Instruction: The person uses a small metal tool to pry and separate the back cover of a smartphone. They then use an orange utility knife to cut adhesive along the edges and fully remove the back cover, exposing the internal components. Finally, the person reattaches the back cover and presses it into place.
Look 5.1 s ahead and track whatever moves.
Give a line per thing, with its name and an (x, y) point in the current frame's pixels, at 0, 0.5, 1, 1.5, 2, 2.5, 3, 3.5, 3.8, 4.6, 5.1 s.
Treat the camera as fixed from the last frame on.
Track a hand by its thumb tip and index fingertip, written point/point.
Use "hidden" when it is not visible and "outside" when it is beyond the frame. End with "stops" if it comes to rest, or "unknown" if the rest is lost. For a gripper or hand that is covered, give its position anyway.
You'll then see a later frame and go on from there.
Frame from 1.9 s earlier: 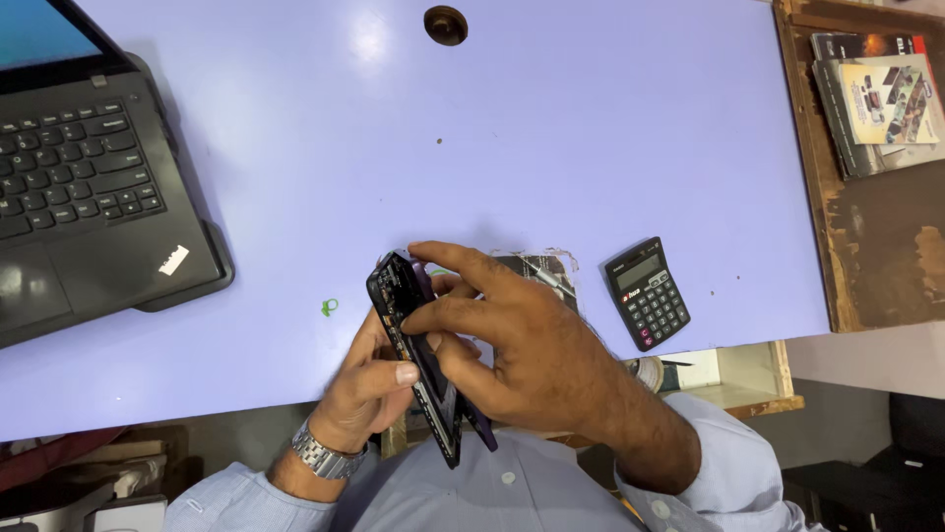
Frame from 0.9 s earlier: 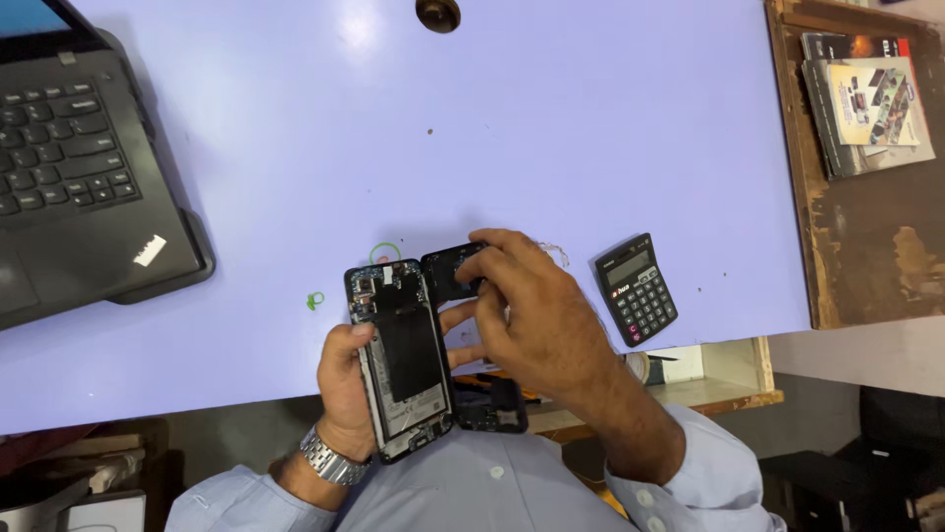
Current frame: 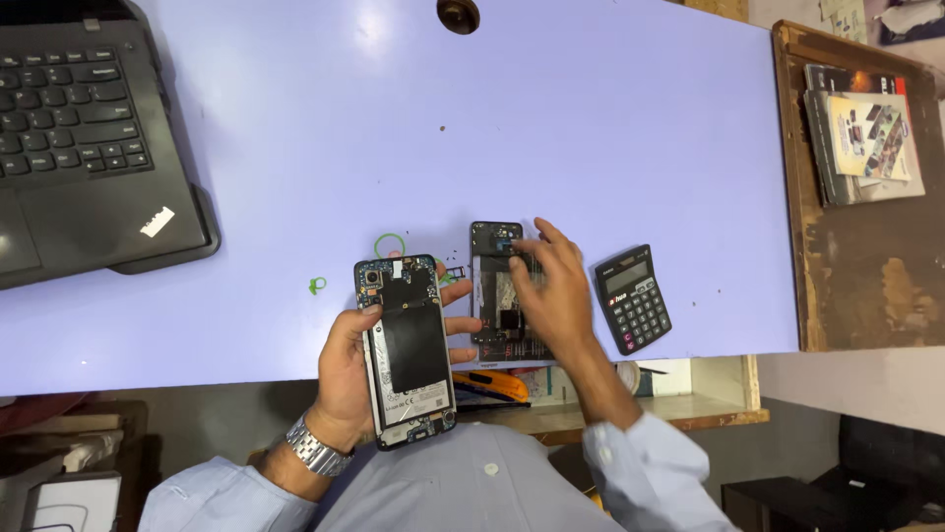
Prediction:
black smartphone body with screen: (405, 350) (428, 355) (423, 355) (430, 353) (435, 354) (434, 358) (424, 355) (430, 352) (427, 353) (424, 354) (420, 356)
left hand: (372, 305)/(443, 268) (394, 298)/(456, 296) (415, 295)/(468, 308) (411, 300)/(448, 316) (379, 276)/(454, 264) (391, 283)/(462, 276) (361, 272)/(462, 271) (359, 277)/(448, 249) (363, 283)/(443, 255) (350, 284)/(448, 259) (364, 291)/(448, 275)
right hand: (513, 260)/(517, 241) (465, 303)/(469, 285) (476, 270)/(475, 251) (469, 332)/(447, 306) (468, 333)/(433, 315) (464, 337)/(434, 319) (490, 318)/(460, 302) (488, 321)/(462, 308) (480, 322)/(455, 303) (477, 324)/(455, 304) (463, 332)/(444, 306)

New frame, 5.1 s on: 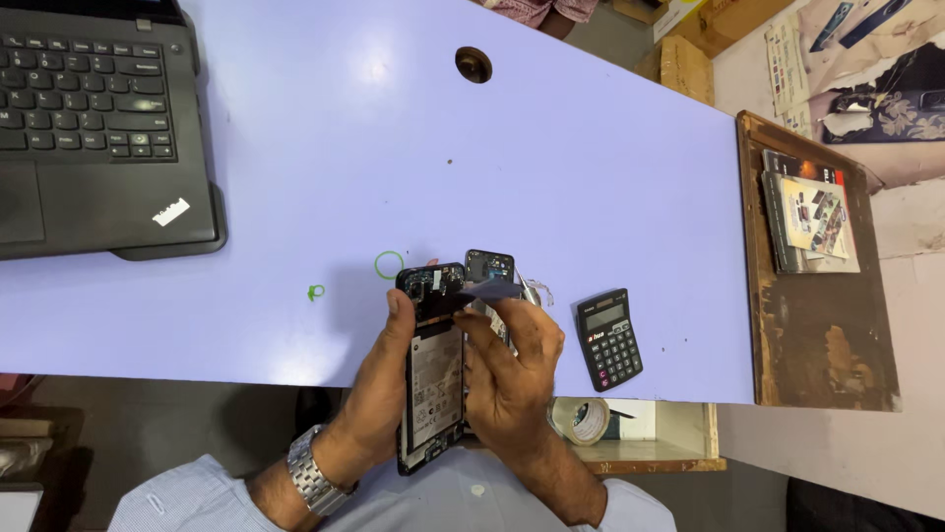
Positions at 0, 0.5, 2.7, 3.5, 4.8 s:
black smartphone body with screen: (433, 366) (419, 373) (355, 333) (429, 320) (516, 329)
left hand: (391, 297)/(466, 291) (364, 304)/(455, 298) (345, 363)/(378, 345) (365, 251)/(441, 237) (531, 371)/(499, 244)
right hand: (475, 347)/(461, 320) (462, 342)/(459, 321) (341, 354)/(340, 339) (477, 369)/(516, 290) (543, 337)/(535, 270)

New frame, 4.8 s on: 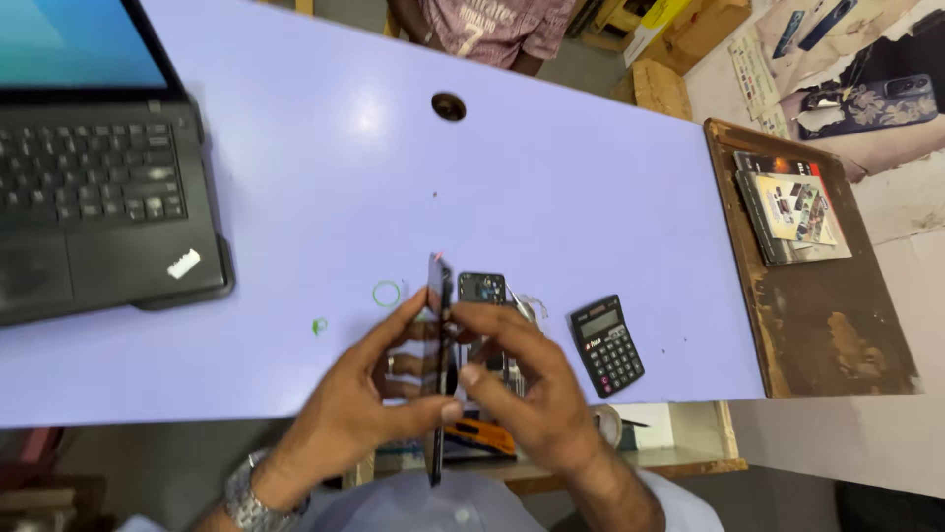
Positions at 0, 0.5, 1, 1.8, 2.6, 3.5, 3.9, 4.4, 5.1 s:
black smartphone body with screen: (440, 369) (440, 347) (446, 348) (479, 341) (479, 336) stops
left hand: (452, 408)/(428, 293) (468, 407)/(429, 267) (470, 409)/(432, 269) (480, 422)/(441, 277) (486, 417)/(440, 274) stops
right hand: (463, 375)/(456, 313) (470, 371)/(465, 320) (476, 371)/(471, 320) (499, 380)/(501, 316) (501, 372)/(503, 310) stops

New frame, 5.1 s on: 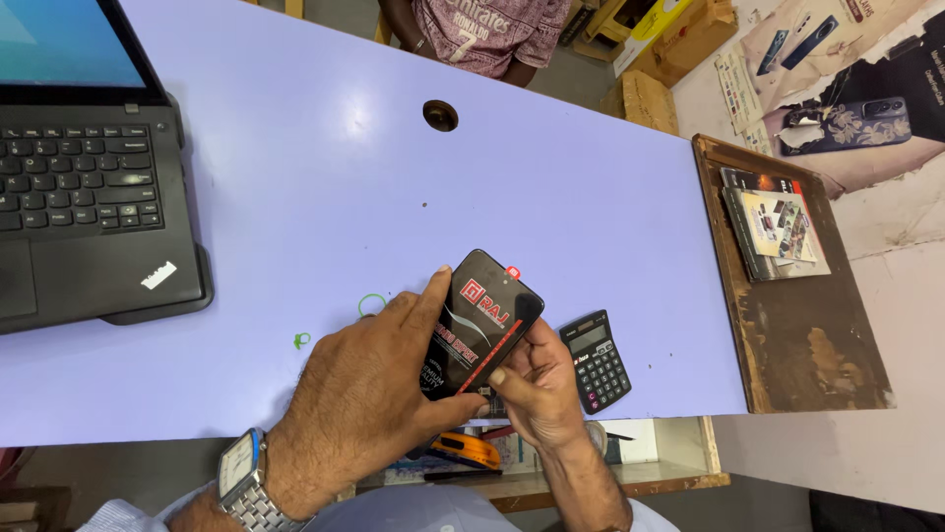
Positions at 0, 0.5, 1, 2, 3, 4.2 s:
black smartphone body with screen: (472, 331) (471, 331) (471, 332) (447, 314) (426, 320) (415, 320)
left hand: (480, 414)/(438, 268) (478, 416)/(437, 269) (476, 420)/(441, 267) (471, 372)/(403, 264) (398, 321)/(403, 283) (422, 337)/(397, 270)
right hand: (492, 370)/(497, 304) (490, 369)/(495, 305) (487, 372)/(493, 305) (473, 341)/(462, 297) (477, 362)/(449, 344) (432, 412)/(439, 355)

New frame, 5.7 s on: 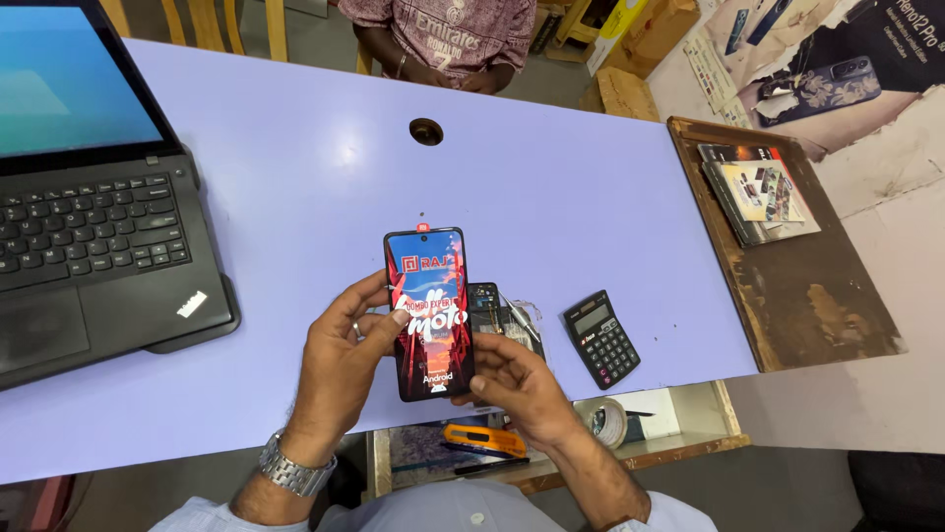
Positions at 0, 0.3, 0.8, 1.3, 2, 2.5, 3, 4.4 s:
black smartphone body with screen: (430, 313) (427, 309) (428, 318) (438, 331) (442, 332) (432, 335) (432, 327) (485, 320)
left hand: (402, 313)/(395, 271) (399, 312)/(390, 270) (401, 321)/(392, 279) (412, 330)/(406, 289) (416, 331)/(412, 291) (376, 360)/(372, 326) (239, 494)/(243, 473) (501, 347)/(470, 303)
right hand: (476, 381)/(465, 338) (484, 359)/(464, 335) (484, 361)/(463, 349) (496, 338)/(453, 325) (488, 332)/(433, 330) (478, 337)/(432, 334) (470, 334)/(422, 332) (529, 335)/(493, 318)

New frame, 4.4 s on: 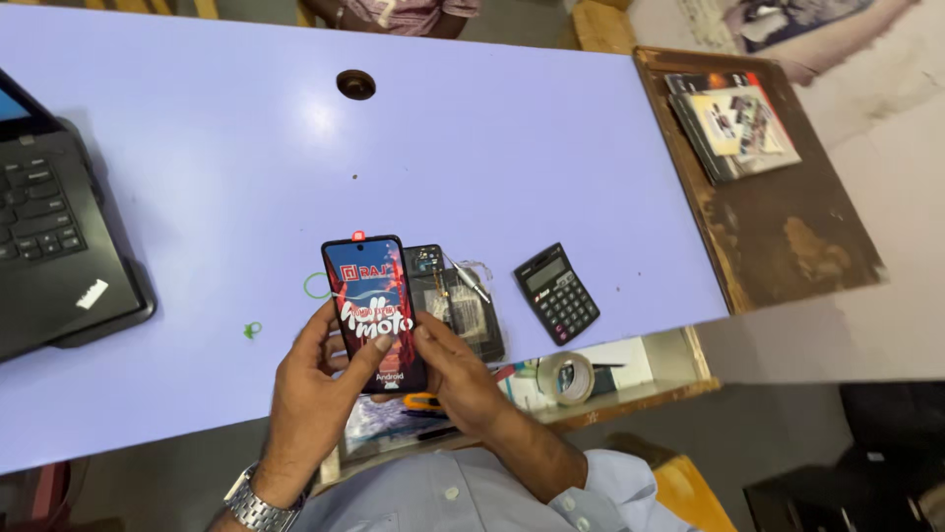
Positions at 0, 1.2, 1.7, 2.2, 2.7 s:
left hand: (383, 343)/(358, 296) (347, 328)/(357, 294) stops
right hand: (425, 327)/(392, 310) (440, 316)/(393, 303) (421, 328)/(392, 300) (402, 367)/(392, 300) (402, 367)/(393, 295)

